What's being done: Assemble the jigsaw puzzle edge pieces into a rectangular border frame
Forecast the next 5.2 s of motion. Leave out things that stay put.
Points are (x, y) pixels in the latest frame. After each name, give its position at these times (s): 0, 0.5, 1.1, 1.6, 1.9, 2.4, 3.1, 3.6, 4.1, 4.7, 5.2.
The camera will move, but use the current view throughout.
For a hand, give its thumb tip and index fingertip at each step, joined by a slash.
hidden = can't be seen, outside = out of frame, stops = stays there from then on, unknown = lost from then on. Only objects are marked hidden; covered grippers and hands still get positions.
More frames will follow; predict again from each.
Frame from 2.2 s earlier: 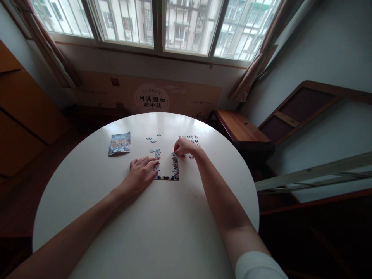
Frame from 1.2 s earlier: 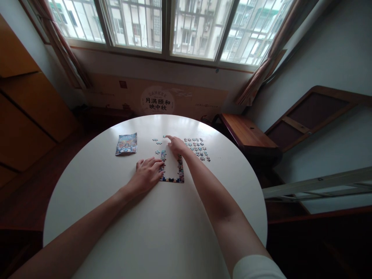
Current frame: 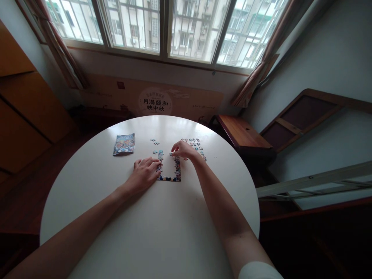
right hand: (173, 156)/(172, 153) (172, 157)/(171, 154) (181, 150)/(177, 151) (180, 153)/(177, 152) (180, 153)/(176, 153) (179, 154)/(176, 153) (179, 154)/(176, 153) (175, 150)/(172, 152) (172, 152)/(168, 153) stops

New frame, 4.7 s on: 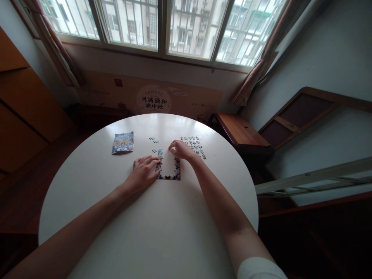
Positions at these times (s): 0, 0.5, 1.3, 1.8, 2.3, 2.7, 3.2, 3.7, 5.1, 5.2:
small sky blue jigsaw edge piece: (152, 138) (152, 138) (152, 138) (153, 138) (166, 148) stops
right hand: (171, 150)/(168, 151) (170, 150)/(168, 151) (168, 147)/(163, 145) (157, 141)/(153, 139) (169, 150)/(167, 150) (166, 152)/(167, 150) (167, 152)/(166, 150) (164, 152)/(163, 151) stops

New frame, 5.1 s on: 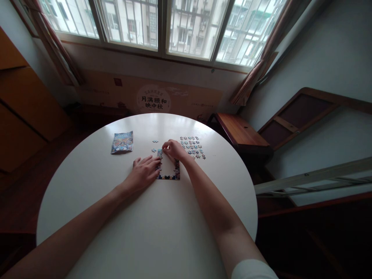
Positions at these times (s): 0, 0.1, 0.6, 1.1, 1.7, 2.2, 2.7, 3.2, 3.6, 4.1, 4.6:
right hand: (163, 150)/(162, 150) (163, 150)/(162, 150) (164, 149)/(163, 150) (167, 147)/(166, 149) (167, 148)/(168, 152) (167, 148)/(168, 152) (166, 148)/(168, 153) (167, 148)/(168, 152) (166, 148)/(168, 152) (166, 144)/(164, 142) (162, 143)/(159, 141)

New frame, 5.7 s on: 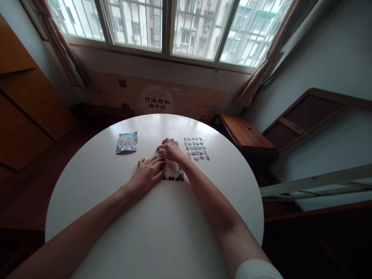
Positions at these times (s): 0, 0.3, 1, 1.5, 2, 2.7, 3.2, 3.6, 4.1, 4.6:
small blue jigsaw edge piece: (158, 151) (159, 151) (158, 150) (159, 150) (160, 151) (160, 146) (175, 146) (174, 150) stops
right hand: (158, 151)/(157, 150) (159, 152)/(158, 151) (159, 150)/(156, 150) (159, 151)/(158, 150) (159, 151)/(160, 151) (161, 146)/(160, 144) (177, 146)/(175, 145) (174, 150)/(171, 150) stops

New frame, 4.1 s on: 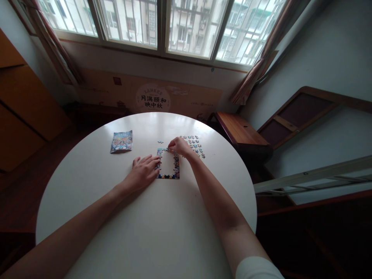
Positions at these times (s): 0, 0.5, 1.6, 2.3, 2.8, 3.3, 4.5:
small teal jigsaw edge piece: (160, 142) (160, 142) (163, 143) (169, 145) (170, 145) (173, 146) (173, 148)
right hand: (170, 148)/(167, 148) (169, 149)/(167, 149) (168, 146)/(162, 141) (169, 145)/(168, 144) (171, 146)/(170, 144) (174, 146)/(172, 146) (174, 149)/(171, 149)

